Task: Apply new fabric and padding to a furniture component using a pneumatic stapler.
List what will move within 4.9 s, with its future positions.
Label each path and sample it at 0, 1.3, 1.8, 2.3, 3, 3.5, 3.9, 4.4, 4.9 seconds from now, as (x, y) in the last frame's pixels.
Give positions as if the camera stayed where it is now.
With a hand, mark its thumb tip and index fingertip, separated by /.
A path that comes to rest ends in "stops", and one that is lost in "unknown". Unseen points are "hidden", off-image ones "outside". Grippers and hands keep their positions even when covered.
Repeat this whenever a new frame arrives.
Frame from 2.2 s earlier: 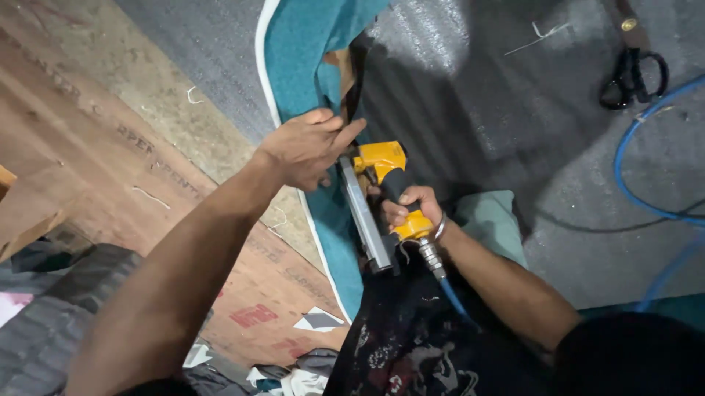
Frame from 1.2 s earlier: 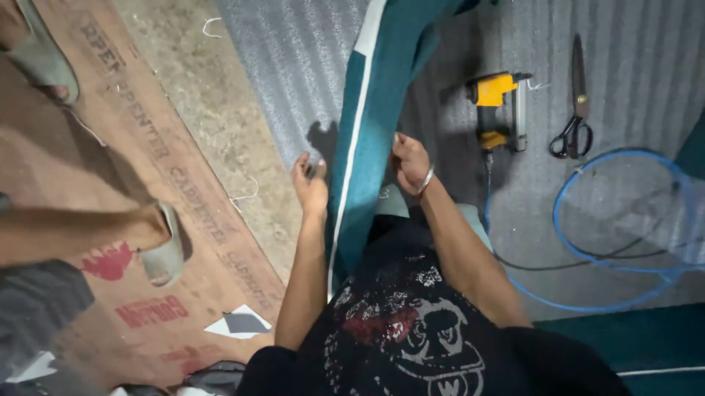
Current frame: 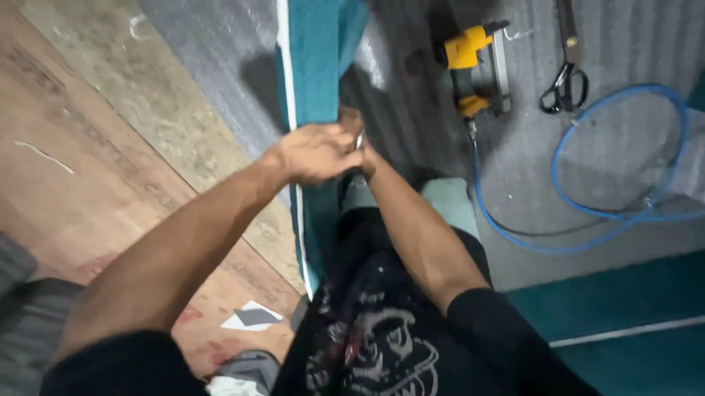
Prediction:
yellow pneumatic stapler: (474, 68) (391, 183) (394, 181) (495, 103) stops
teal and white upholstered panel: (314, 116) (294, 126) (314, 125) (327, 119) (326, 109) (339, 98) (331, 97) (318, 92) (333, 106)
left hand: (338, 172)/(350, 164) (315, 188)/(362, 123) (326, 189)/(387, 131) (367, 146)/(328, 95) (323, 11)/(320, 3) (433, 5)/(445, 7) (424, 13)/outside (417, 29)/outside (392, 39)/outside
right hand: (336, 128)/(333, 114) (395, 193)/(395, 206) (403, 179)/(383, 183) (425, 79)/(440, 82) (427, 17)/(403, 17) (425, 5)/(413, 14) (416, 3)/(410, 3) (361, 29)/(354, 33) (406, 78)/(421, 70)

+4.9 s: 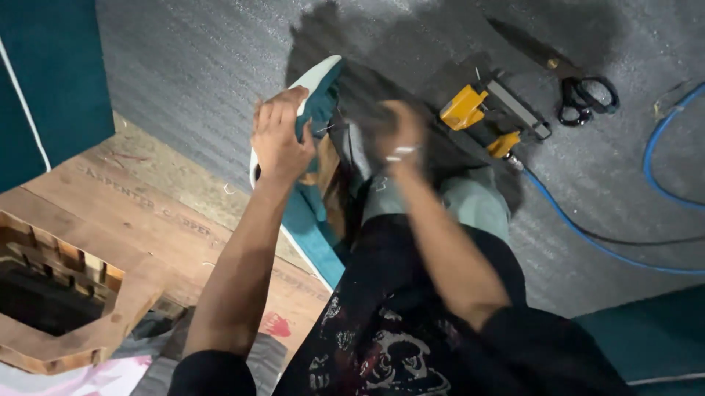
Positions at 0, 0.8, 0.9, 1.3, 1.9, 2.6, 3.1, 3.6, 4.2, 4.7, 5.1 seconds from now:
yellow pneumatic stapler: (487, 117) (348, 156) (342, 157) (344, 159) (451, 105) (451, 105) (451, 105) (451, 105) (373, 112) (324, 95) (311, 102)
teal and white upholstered panel: (308, 181) (298, 212) (298, 213) (300, 217) (285, 214) (294, 192) (279, 198) (263, 216) (270, 207) (261, 201) (275, 195)
left hand: (308, 123)/(303, 91) (299, 111)/(293, 72) (295, 107)/(291, 71) (295, 105)/(290, 73) (202, 93)/(223, 81) (281, 91)/(302, 77) (272, 131)/(242, 97) (284, 135)/(243, 100) (286, 112)/(233, 68) (263, 97)/(221, 38) (280, 112)/(231, 64)
right hand: (379, 125)/(390, 112) (352, 174)/(355, 140) (345, 171)/(347, 137) (341, 157)/(339, 130) (381, 131)/(397, 112) (331, 98)/(339, 93) (314, 113)/(328, 97) (342, 107)/(349, 113) (381, 141)/(388, 124) (349, 123)/(353, 108) (341, 123)/(346, 114)

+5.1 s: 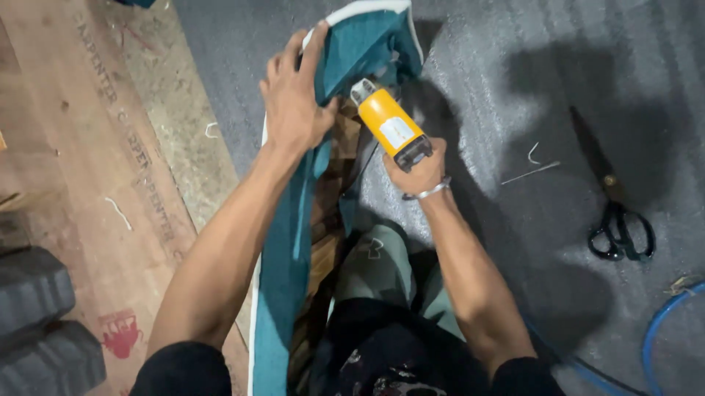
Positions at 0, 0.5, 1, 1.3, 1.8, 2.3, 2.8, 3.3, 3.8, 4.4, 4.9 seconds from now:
yellow pneumatic stapler: (390, 125) (384, 146) (354, 148) (350, 135) (472, 186) (515, 353) stops
teal and white upholstered panel: (292, 204) (286, 214) (280, 208) (277, 200) (279, 227) (318, 251) (266, 232) (230, 284) outside (307, 366) (196, 238)
left hand: (331, 109)/(318, 30) (318, 136)/(278, 80) (310, 137)/(264, 73) (308, 142)/(261, 71) (315, 182)/(265, 121) (273, 307)/(276, 295) (262, 368)/(265, 349) outside/(276, 378) outside (257, 252)/(295, 229) (241, 218)/(236, 168)
right hand: (385, 155)/(393, 148) (410, 171)/(410, 142) (380, 182)/(371, 159) (376, 176)/(366, 154) (482, 224)/(497, 181) (510, 271)/(525, 251) (214, 298)/(262, 229) (224, 315)/(240, 252) (397, 342)/(377, 285) (465, 247)/(459, 214) (363, 155)/(371, 108)

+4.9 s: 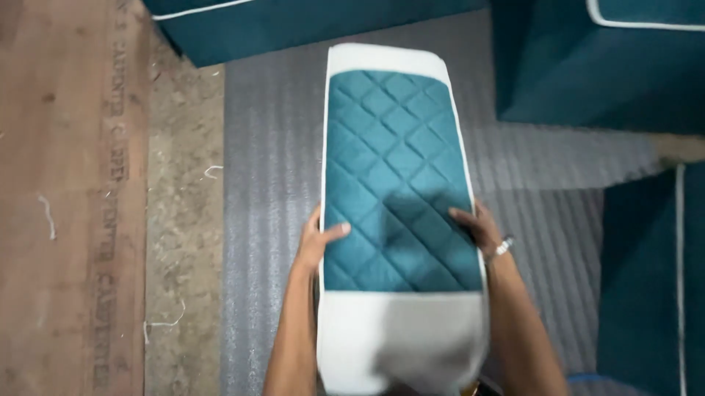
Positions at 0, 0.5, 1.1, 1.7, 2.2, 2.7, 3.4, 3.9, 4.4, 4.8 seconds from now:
teal and white upholstered panel: (399, 209) (377, 179) (363, 171) (362, 170) (364, 160) (378, 166) (379, 181) (385, 204) (380, 206) (385, 209)
left hand: (348, 232)/(338, 204) (361, 216)/(345, 194) (352, 77)/(345, 69) (372, 127)/(379, 112) (408, 154)/(415, 135) (386, 148)/(383, 132) (346, 195)/(329, 173) (405, 334)/(415, 318) (415, 284)/(424, 262) (397, 286)/(400, 265)
right hand: (451, 215)/(447, 198) (393, 200)/(418, 166) (366, 208)/(383, 176) (360, 205)/(380, 177) (405, 150)/(406, 147) unknown

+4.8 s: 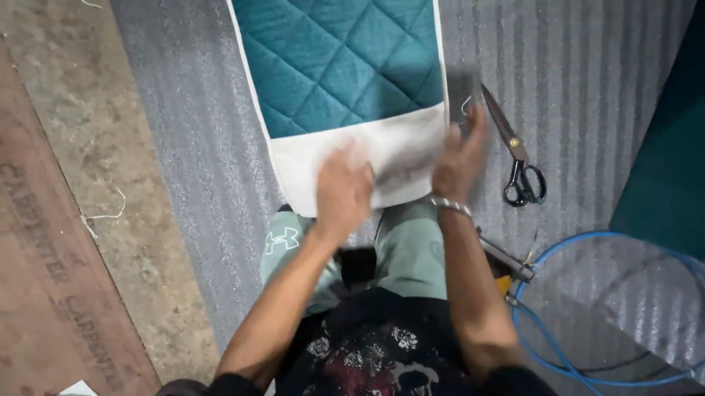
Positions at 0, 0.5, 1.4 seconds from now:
teal and white upholstered panel: (344, 66) (312, 24) (299, 4)
left hand: (369, 178)/(372, 151) (392, 177)/(401, 149) (257, 122)/(257, 127)
right hand: (446, 130)/(471, 108) (435, 135)/(428, 137) (352, 76)/(389, 51)

